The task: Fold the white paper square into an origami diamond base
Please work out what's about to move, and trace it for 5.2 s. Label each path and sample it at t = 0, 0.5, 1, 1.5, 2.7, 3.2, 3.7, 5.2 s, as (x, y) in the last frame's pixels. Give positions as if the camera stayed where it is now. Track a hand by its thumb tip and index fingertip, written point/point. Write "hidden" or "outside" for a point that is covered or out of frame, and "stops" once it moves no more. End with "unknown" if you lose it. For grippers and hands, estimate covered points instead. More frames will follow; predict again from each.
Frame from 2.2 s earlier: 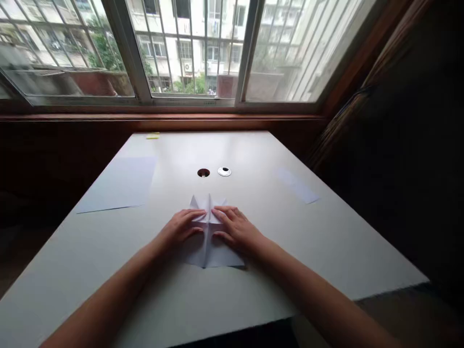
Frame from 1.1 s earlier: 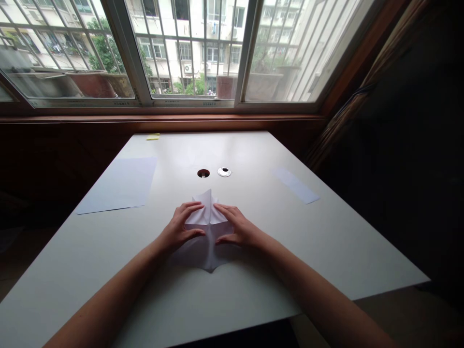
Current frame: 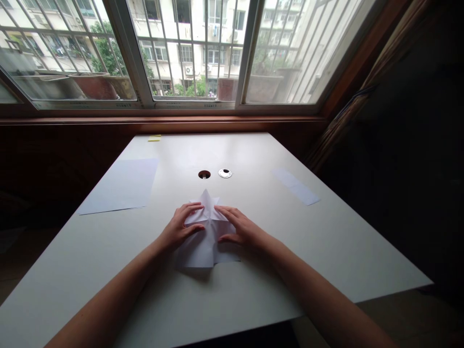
white origami paper square: (210, 228) (209, 228) (210, 232) (208, 232) (211, 232) (212, 235) (210, 235) (214, 241)
left hand: (203, 226)/(204, 207) (209, 232)/(209, 206) (208, 227)/(209, 221) (204, 221)/(204, 221) (201, 221)/(206, 219) (205, 222)/(210, 212) (207, 221)/(211, 217) (212, 223)/(213, 219)
right hand: (219, 241)/(215, 207) (213, 235)/(211, 204) (214, 229)/(215, 221) (220, 225)/(217, 225) (223, 220)/(219, 220) (225, 221)/(221, 220) (223, 219)/(220, 220) (222, 224)/(218, 222)

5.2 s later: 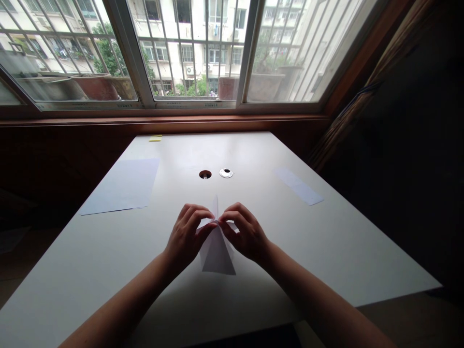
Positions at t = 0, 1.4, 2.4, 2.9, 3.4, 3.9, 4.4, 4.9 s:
white origami paper square: (216, 243) (216, 239) (210, 226) (210, 216) (212, 211) (215, 207) (216, 208) (217, 212)
left hand: (213, 224)/(214, 220) (203, 238)/(204, 216) (199, 229)/(200, 202) (206, 220)/(208, 206) (206, 201)/(207, 201) (208, 207)/(214, 203) (211, 209)/(216, 206) (211, 211)/(216, 208)
right hand: (223, 225)/(220, 223) (233, 220)/(226, 208) (218, 232)/(215, 204) (215, 221)/(213, 200) (219, 204)/(218, 202) (222, 208)/(219, 206) stops

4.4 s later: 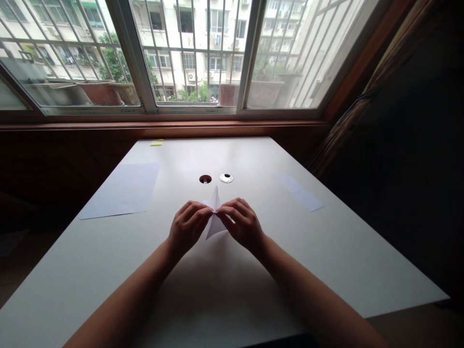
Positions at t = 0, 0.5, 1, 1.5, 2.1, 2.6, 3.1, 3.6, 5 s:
white origami paper square: (215, 215) (216, 219) (217, 214) (218, 209) (218, 210) (217, 216) (215, 216) (220, 221) (220, 204)
left hand: (209, 216)/(215, 212) (210, 218)/(214, 215) (216, 222)/(212, 212) (210, 215)/(212, 216) (204, 215)/(205, 214) (208, 215)/(205, 197) (200, 202)/(202, 203) (210, 207)/(211, 202) (210, 206)/(204, 190)
right hand: (221, 217)/(216, 214) (219, 217)/(217, 216) (226, 213)/(223, 212) (222, 215)/(220, 211) (222, 224)/(219, 210) (224, 213)/(226, 213) (226, 208)/(226, 197) (228, 204)/(229, 211) (229, 205)/(229, 204)

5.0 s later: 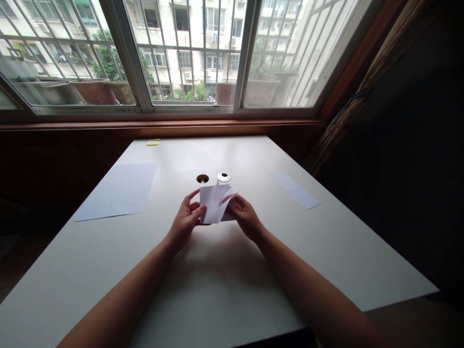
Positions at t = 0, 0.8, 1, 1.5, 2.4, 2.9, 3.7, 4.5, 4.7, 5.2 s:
white origami paper square: (216, 204) (213, 203) (208, 198) (215, 201) (212, 212) (214, 211) (211, 210) (219, 200) (219, 201) (216, 203)
left hand: (206, 205)/(200, 190) (208, 208)/(208, 207) (203, 204)/(201, 204) (210, 213)/(209, 204) (210, 213)/(208, 208) (210, 210)/(202, 194) (209, 209)/(207, 204) (208, 218)/(215, 209) (208, 220)/(217, 214) (208, 219)/(215, 215)
right hand: (226, 205)/(226, 204) (224, 206)/(234, 194) (222, 207)/(225, 204) (223, 208)/(220, 201) (222, 211)/(219, 210) (223, 208)/(224, 207) (221, 209)/(222, 206) (231, 200)/(235, 193) (233, 199)/(236, 193) (227, 203)/(229, 198)

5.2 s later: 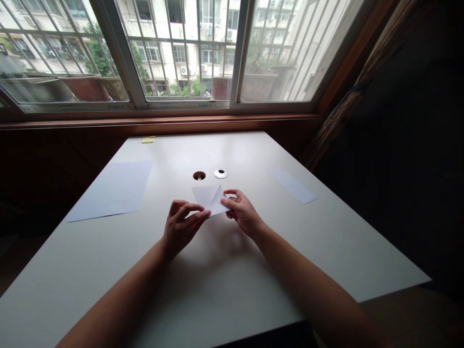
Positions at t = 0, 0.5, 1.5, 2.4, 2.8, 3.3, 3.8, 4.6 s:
white origami paper square: (212, 200) (212, 200) (215, 219) (218, 217) (216, 216) (217, 216) (217, 211) (206, 209)
left hand: (204, 217)/(210, 212) (203, 217)/(211, 211) (195, 206)/(197, 201) (208, 209)/(211, 210) (207, 208)/(209, 211) (202, 203)/(205, 210) (212, 214)/(215, 208) (203, 204)/(204, 203)
right hand: (224, 199)/(226, 194) (226, 197)/(226, 195) (226, 200)/(233, 211) (225, 198)/(230, 207) (224, 199)/(227, 207) (224, 199)/(227, 207) (228, 195)/(231, 205) (215, 211)/(215, 207)

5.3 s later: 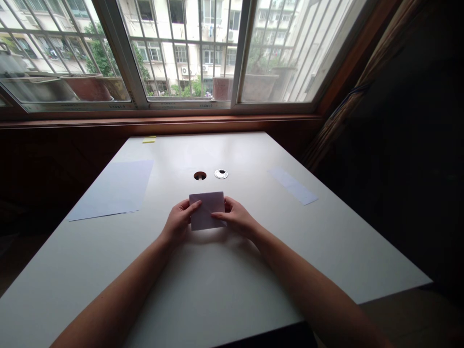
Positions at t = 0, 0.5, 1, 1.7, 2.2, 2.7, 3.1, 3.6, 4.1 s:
white origami paper square: (207, 211) (208, 207) (208, 206) (211, 207) (210, 203) (215, 205) (208, 221) (209, 214) (221, 203)
left hand: (201, 202)/(204, 201) (199, 201)/(188, 189) (205, 207)/(193, 187) (201, 208)/(199, 206) (197, 204)/(196, 205) (201, 207)/(200, 211) (201, 205)/(204, 210) (198, 202)/(201, 202) (204, 215)/(212, 204)
right hand: (214, 214)/(214, 204) (219, 207)/(221, 198) (220, 206)/(222, 194) (218, 211)/(219, 198) (225, 205)/(226, 202) (233, 193)/(235, 188) (224, 203)/(225, 195) (220, 205)/(222, 196) (232, 195)/(233, 189)

